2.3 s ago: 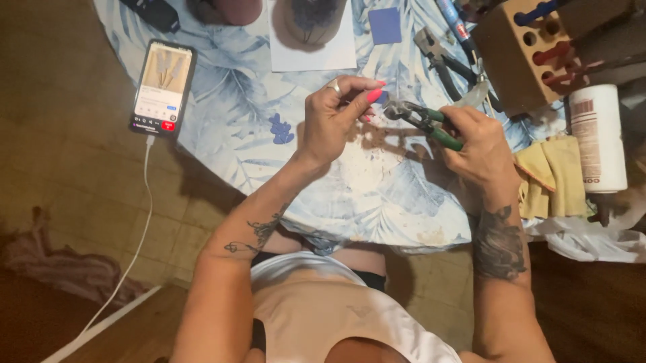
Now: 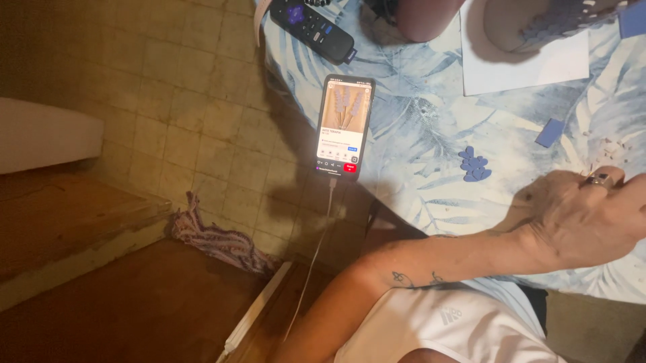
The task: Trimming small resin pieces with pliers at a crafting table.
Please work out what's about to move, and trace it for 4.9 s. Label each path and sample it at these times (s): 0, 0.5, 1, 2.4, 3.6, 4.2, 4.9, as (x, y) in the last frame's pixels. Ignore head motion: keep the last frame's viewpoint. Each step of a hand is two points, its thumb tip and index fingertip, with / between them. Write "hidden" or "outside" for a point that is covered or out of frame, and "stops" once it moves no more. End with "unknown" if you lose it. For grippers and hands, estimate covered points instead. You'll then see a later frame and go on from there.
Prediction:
left hand: (601, 204)/(624, 220) (601, 194)/(613, 217) (635, 198)/outside outside outside outside outside

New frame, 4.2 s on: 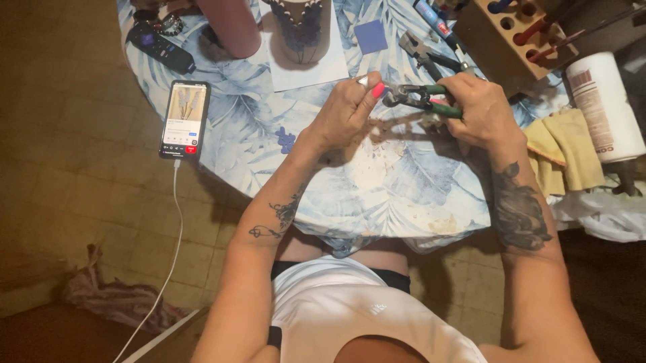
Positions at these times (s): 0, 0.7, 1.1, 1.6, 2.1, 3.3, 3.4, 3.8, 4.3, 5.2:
left hand: (377, 89)/(376, 102) (379, 93)/(376, 106) (383, 91)/(379, 98) (381, 90)/(381, 102) (383, 91)/(360, 113) (380, 87)/(384, 99) (381, 90)/(382, 103) stops
right hand: (438, 112)/(438, 90) (444, 113)/(441, 93) (449, 115)/(444, 96) (446, 108)/(446, 94) (453, 119)/(441, 88) (444, 109)/(452, 101) (443, 112)/(446, 98) (436, 116)/(440, 92) (449, 116)/(441, 94) (440, 112)/(441, 93)

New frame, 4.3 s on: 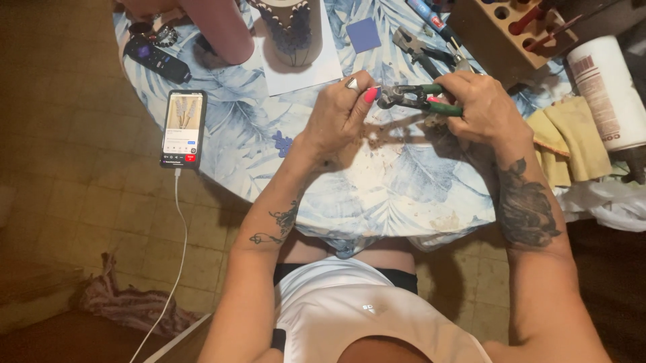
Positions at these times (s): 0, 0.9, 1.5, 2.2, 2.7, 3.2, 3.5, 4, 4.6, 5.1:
left hand: (373, 90)/(372, 100) (371, 87)/(368, 103) (373, 90)/(365, 103) (371, 91)/(372, 103) (372, 92)/(358, 111) (372, 94)/(355, 116) (375, 97)/(358, 114) (372, 89)/(374, 98) (373, 89)/(373, 101) (370, 92)/(357, 108)

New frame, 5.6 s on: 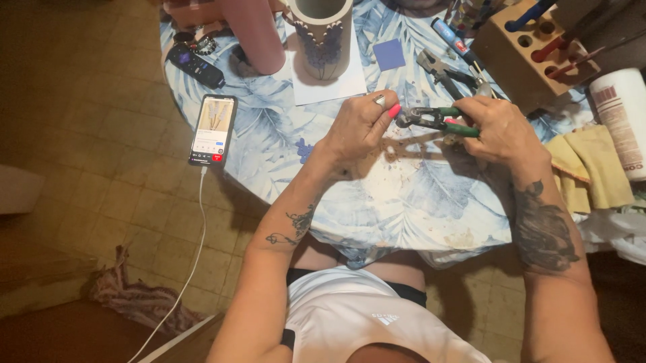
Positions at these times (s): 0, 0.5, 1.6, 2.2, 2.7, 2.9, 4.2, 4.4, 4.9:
right hand: (460, 130)/(458, 112) (468, 134)/(453, 109) (464, 132)/(454, 109) (459, 127)/(464, 122) (462, 130)/(456, 106) (463, 130)/(456, 106) (463, 120)/(471, 119) (461, 123)/(460, 107) (472, 131)/(461, 108)

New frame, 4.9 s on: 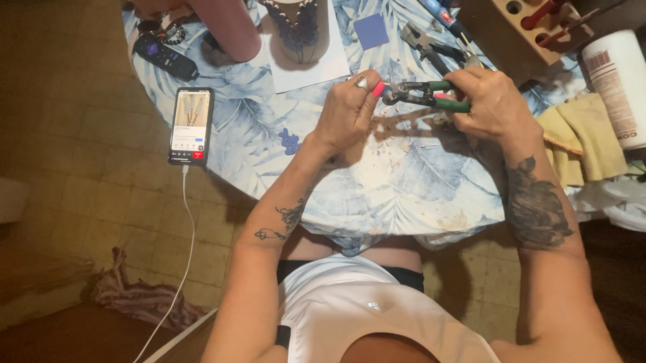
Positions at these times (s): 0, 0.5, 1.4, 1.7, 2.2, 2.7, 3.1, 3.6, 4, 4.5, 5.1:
right hand: (462, 108)/(450, 84) (456, 108)/(445, 81) (450, 103)/(446, 82) (448, 106)/(447, 86) (454, 109)/(450, 88) (455, 107)/(453, 92) (453, 100)/(452, 91) (450, 104)/(443, 81) (457, 108)/(445, 77) (456, 109)/(447, 85) (461, 107)/(449, 88)

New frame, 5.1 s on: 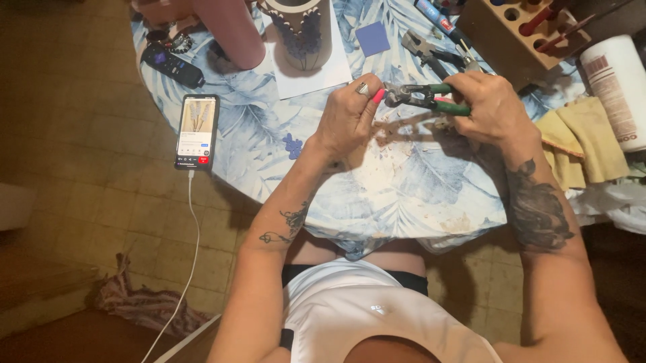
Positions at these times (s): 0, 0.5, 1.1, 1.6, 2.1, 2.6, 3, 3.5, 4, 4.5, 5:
green-handled nipper pliers: (420, 96) (420, 97) (421, 98) (421, 98) (421, 96) (421, 97) (422, 97) (420, 95) (445, 92) (443, 99) (432, 105)
small blue resin piece: (385, 93) (387, 96) (386, 96) (384, 97) (384, 94) (385, 95) (384, 95) (382, 92) (406, 108) (402, 113) (402, 114)
left hand: (379, 90)/(373, 104) (380, 93)/(373, 107) (381, 94)/(372, 107) (380, 94)/(375, 106) (379, 92)/(371, 106) (379, 94)/(371, 106) (379, 94)/(373, 107) (377, 91)/(369, 107) (400, 105)/(383, 124) (399, 105)/(399, 122) (401, 105)/(382, 132)
right hand: (461, 111)/(449, 92) (461, 113)/(447, 89) (457, 111)/(451, 94) (456, 103)/(456, 100) (454, 110)/(443, 87) (461, 114)/(449, 92) (455, 101)/(456, 102) (455, 111)/(441, 84) (406, 114)/(412, 96) (398, 121)/(408, 99) (403, 121)/(410, 99)

